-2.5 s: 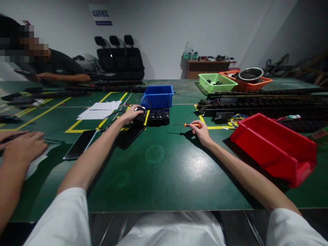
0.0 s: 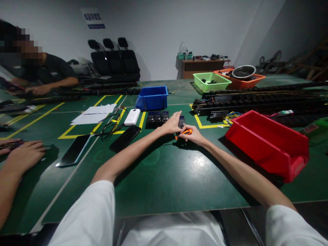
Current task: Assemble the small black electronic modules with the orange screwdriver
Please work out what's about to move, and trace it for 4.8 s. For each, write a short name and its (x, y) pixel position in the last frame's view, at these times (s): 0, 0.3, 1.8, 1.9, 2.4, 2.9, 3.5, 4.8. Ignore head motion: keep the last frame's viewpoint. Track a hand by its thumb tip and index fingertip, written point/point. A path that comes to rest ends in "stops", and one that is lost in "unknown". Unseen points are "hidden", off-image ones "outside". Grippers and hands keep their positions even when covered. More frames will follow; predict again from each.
orange-handled screwdriver: (182, 134) (183, 136) (181, 121) (179, 124) (168, 143) (170, 156) stops
black module housing: (181, 123) (182, 123) (158, 132) (152, 135) (152, 143) hidden hidden (153, 145)
circuit board assembly with blue display: hidden hidden (178, 133) (178, 134) (181, 133) (178, 136) (177, 132) (173, 139)
flat black base plate: hidden hidden hidden hidden hidden hidden (185, 136) (185, 149)
left hand: (185, 131)/(184, 112) (185, 133)/(180, 111) (164, 143)/(157, 120) (158, 146)/(152, 124) (157, 153)/(154, 130) (177, 148)/(184, 129) (181, 142)/(180, 124) (168, 124)/(168, 109)
right hand: (180, 136)/(182, 134) (180, 138)/(182, 136) (182, 124)/(186, 123) (179, 126)/(184, 127) (169, 148)/(168, 146) (180, 136)/(181, 134) (180, 148)/(178, 120) (169, 127)/(169, 109)

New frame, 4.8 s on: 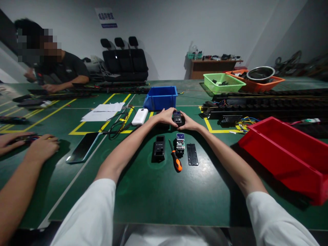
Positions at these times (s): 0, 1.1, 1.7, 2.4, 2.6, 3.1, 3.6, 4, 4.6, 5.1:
black module housing: (178, 118) (194, 118) (189, 116) (184, 120) (186, 119) hidden hidden hidden hidden hidden
circuit board assembly with blue display: hidden hidden (196, 123) (198, 121) (198, 121) (197, 119) (197, 120) (197, 116) (195, 121) (194, 122)
left hand: (177, 127)/(178, 111) (194, 127)/(192, 112) (191, 124)/(190, 108) (184, 130)/(186, 113) (188, 129)/(192, 113) (198, 128)/(201, 111) (198, 128)/(199, 113) (197, 125)/(200, 110) (196, 130)/(199, 115) (188, 131)/(192, 114)
right hand: (178, 130)/(179, 110) (193, 131)/(194, 113) (195, 132)/(195, 115) (197, 130)/(197, 121) (196, 129)/(198, 115) (195, 131)/(198, 111) (194, 133)/(197, 112) (195, 132)/(199, 111) (205, 131)/(203, 119) (202, 132)/(200, 119)

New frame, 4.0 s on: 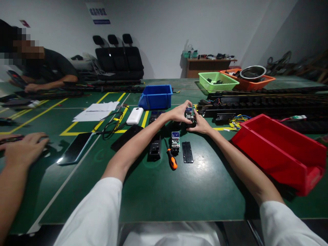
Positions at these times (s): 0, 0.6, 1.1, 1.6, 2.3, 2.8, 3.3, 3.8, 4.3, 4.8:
circuit board assembly with blue display: (190, 114) (188, 120) stops
flat black base plate: (193, 124) (199, 123) (198, 123) (198, 123) (207, 126) stops
left hand: (190, 124)/(193, 108) (189, 128)/(192, 114) (181, 130)/(186, 113) (184, 128)/(186, 112) (156, 150)/(157, 137) (157, 160)/(157, 136) (158, 158)/(153, 132) (158, 159)/(153, 133) (157, 158)/(154, 135) (157, 156)/(154, 134)
right hand: (188, 130)/(192, 109) (198, 129)/(197, 118) (195, 131)/(193, 118) (195, 129)/(194, 119) (191, 141)/(186, 134) (182, 152)/(179, 147) (179, 150)/(179, 133) (174, 157)/(171, 133) (174, 156)/(172, 131) (173, 155)/(172, 129)

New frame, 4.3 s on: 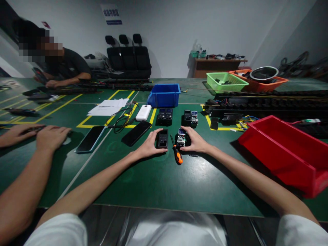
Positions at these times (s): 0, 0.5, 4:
left hand: (166, 151)/(164, 130) (166, 148)/(164, 128) (68, 131)/(75, 132)
right hand: (181, 150)/(181, 126) (181, 149)/(181, 125) (193, 136)/(191, 135)

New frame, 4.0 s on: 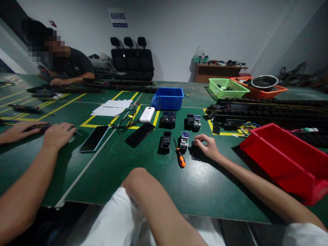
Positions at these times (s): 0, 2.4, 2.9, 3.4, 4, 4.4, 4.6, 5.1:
black module housing: (166, 142) (166, 142) (166, 142) (166, 142) (166, 141) (169, 135) (175, 139) (178, 141)
circuit board assembly with blue display: (184, 141) (184, 141) (184, 141) (184, 141) (185, 140) (193, 141) (194, 144) (190, 142)
right hand: (197, 141)/(195, 140) (196, 144)/(193, 143) (196, 144)/(193, 143) (195, 144)/(193, 139) (184, 152)/(185, 129) (189, 154)/(197, 129) (191, 157)/(198, 132) (187, 154)/(194, 132)

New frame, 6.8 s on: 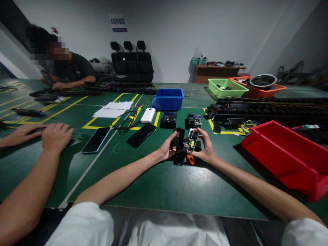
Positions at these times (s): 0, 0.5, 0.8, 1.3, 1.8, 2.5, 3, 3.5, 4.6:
left hand: (177, 133)/(185, 135) (181, 136)/(186, 136) (182, 137)/(186, 135) (186, 144)/(188, 136) (187, 145)/(187, 136) (186, 143)/(188, 137) (185, 143)/(187, 137) (180, 137)/(186, 139) (186, 148)/(186, 130)
right hand: (188, 151)/(198, 128) (187, 155)/(194, 131) (187, 154)/(192, 131) (186, 154)/(193, 131) (187, 155)/(191, 133) (187, 155)/(191, 134) stops

